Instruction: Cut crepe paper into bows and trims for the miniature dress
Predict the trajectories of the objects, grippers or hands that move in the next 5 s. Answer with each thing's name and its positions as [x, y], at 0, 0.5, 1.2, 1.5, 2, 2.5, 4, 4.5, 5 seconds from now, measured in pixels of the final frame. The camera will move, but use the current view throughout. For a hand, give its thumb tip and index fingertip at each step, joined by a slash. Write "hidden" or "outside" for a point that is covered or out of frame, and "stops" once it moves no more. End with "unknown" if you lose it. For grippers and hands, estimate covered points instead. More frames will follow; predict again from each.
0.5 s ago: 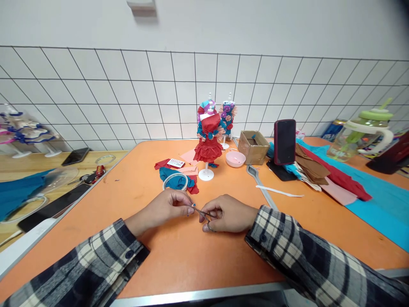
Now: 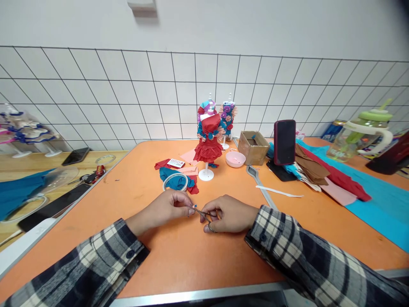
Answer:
small metal scissors: [206, 215] [206, 214] [205, 212] [209, 200] [214, 200] hidden [221, 203] stops
tiny teal and pink paper bow: [194, 207] [195, 207] [194, 206] [193, 205] [190, 188] [189, 187] [195, 194] stops
left hand: [196, 213]/[192, 215] [196, 211]/[192, 214] [197, 209]/[191, 213] [197, 207]/[192, 210] [192, 189]/[193, 195] [190, 187]/[192, 195] [196, 196]/[197, 196] [197, 196]/[194, 202] [195, 193]/[192, 202]
right hand: [204, 233]/[202, 224] [206, 230]/[205, 224] [208, 228]/[208, 224] [209, 213]/[208, 207] [216, 217]/[215, 201] [207, 204]/[204, 201] [221, 176]/[218, 176] [197, 197]/[200, 199] [195, 203]/[200, 208]

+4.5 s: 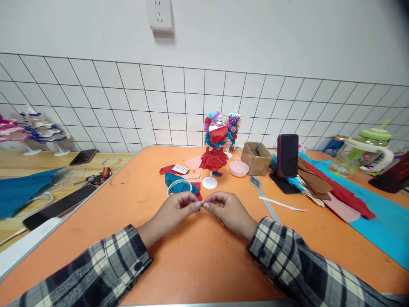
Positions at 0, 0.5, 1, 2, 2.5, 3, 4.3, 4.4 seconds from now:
tiny teal and pink paper bow: [201, 204] [201, 203] [200, 207] [200, 204] [202, 202] [201, 202] [210, 162] [210, 161]
left hand: [202, 203]/[199, 209] [201, 200]/[196, 209] [199, 204]/[200, 211] [202, 207]/[199, 208] [204, 207]/[202, 207] [204, 207]/[200, 208] [212, 196]/[212, 191] [214, 195]/[213, 191]
right hand: [202, 204]/[205, 206] [200, 211]/[204, 216] [201, 208]/[202, 211] [207, 205]/[204, 204] [209, 205]/[208, 206] [206, 202]/[204, 203] [216, 161]/[227, 158] [214, 160]/[228, 159]

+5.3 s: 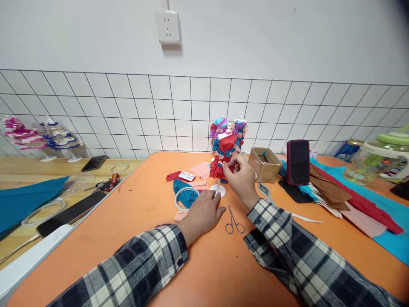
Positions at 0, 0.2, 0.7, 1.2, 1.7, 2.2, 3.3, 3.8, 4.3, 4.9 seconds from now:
tiny teal and pink paper bow: [223, 165] [223, 165] [221, 164] [221, 164] [220, 165] [222, 165] [220, 167] [223, 179] [215, 188] [211, 192]
left hand: [226, 208]/[221, 201] [226, 209]/[221, 201] [226, 211]/[222, 201] [226, 211]/[222, 202] [226, 211]/[223, 202] [226, 210]/[223, 202] [226, 210]/[223, 202] [219, 200]/[219, 195] [214, 193]/[214, 200] [210, 196]/[209, 201]
right hand: [225, 165]/[230, 168] [226, 166]/[226, 168] [225, 166]/[222, 164] [225, 166]/[223, 163] [223, 167]/[221, 165] [224, 169]/[224, 166] [225, 171]/[222, 165] [224, 179]/[232, 181] [216, 189]/[225, 191] [214, 192]/[214, 192]

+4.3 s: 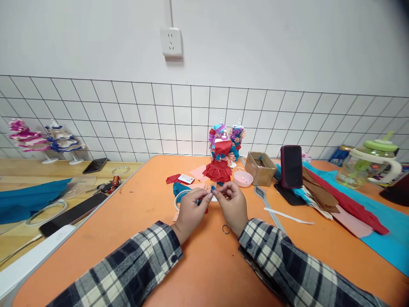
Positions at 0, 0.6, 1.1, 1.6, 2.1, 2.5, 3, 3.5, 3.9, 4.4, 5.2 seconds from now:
small metal scissors: [228, 225] [228, 225] [228, 225] [228, 225] [228, 225] [228, 225] [228, 225] [228, 225] [228, 225] [228, 225] [229, 209]
tiny teal and pink paper bow: [213, 189] [209, 193] [215, 181] [217, 172] [217, 171] [218, 171] [216, 172] [214, 171] [215, 164] stops
left hand: [212, 194]/[212, 202] [208, 197]/[207, 202] [222, 212]/[219, 202] [225, 216]/[222, 202] [226, 217]/[223, 202] [226, 217]/[222, 205] [227, 218]/[224, 204] [227, 218]/[224, 203] [227, 218]/[223, 204] [225, 217]/[221, 201] [214, 205]/[214, 186]
right hand: [214, 191]/[222, 192] [212, 193]/[212, 193] [222, 180]/[222, 180] [221, 172]/[222, 173] [223, 171]/[224, 172] [225, 171]/[224, 170] [224, 173]/[221, 170] [224, 175]/[220, 168] [228, 179]/[224, 174] [237, 187]/[228, 179] [234, 211]/[229, 212]

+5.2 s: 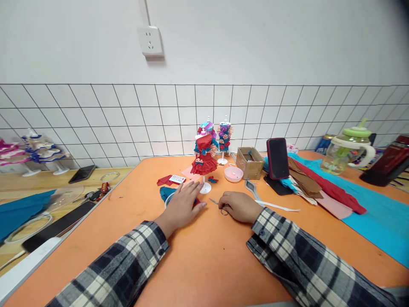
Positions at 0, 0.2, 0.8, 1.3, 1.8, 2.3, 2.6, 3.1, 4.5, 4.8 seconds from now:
small metal scissors: [219, 206] [218, 203] [216, 204] [219, 204] [219, 204] hidden hidden hidden [210, 213] [207, 223]
small pink crepe paper piece: [171, 220] [171, 220] [171, 220] [169, 216] [186, 234] [199, 220] [205, 210] [198, 209] [186, 204] [189, 208]
left hand: [205, 203]/[203, 184] [178, 198]/[180, 195] [174, 204]/[175, 204] [175, 199]/[178, 200] [175, 201]/[180, 194] [198, 216]/[200, 213] [204, 210]/[199, 207] [205, 213]/[198, 218] [191, 200]/[192, 196] [195, 205]/[196, 202]
right hand: [225, 207]/[220, 209] [227, 205]/[222, 207] [216, 206]/[211, 204] [176, 235]/[171, 225] [193, 229]/[188, 227] [208, 211]/[198, 214] [209, 202]/[209, 186] [203, 211]/[207, 209] [211, 226]/[211, 215] [205, 234]/[207, 230]

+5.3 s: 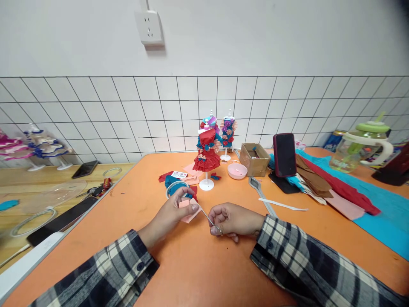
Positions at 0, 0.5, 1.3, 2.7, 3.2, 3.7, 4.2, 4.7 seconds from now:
small metal scissors: [210, 222] [206, 222] [207, 222] [210, 229] [207, 224] [210, 229] [209, 229] [213, 201]
small pink crepe paper piece: [190, 210] [192, 213] [190, 214] [194, 222] [194, 219] [195, 223] [195, 225] [199, 219]
left hand: [198, 206]/[195, 194] [198, 210]/[197, 208] [197, 211]/[195, 215] [203, 225]/[198, 230] [201, 216]/[196, 227] [204, 222]/[200, 229] [204, 226]/[202, 231] [204, 220]/[202, 227]
right hand: [209, 235]/[212, 228] [209, 240]/[207, 230] [211, 242]/[208, 232] [213, 244]/[208, 238] [213, 240]/[205, 232] [213, 244]/[208, 235] [213, 242]/[207, 236] [212, 211]/[207, 206]

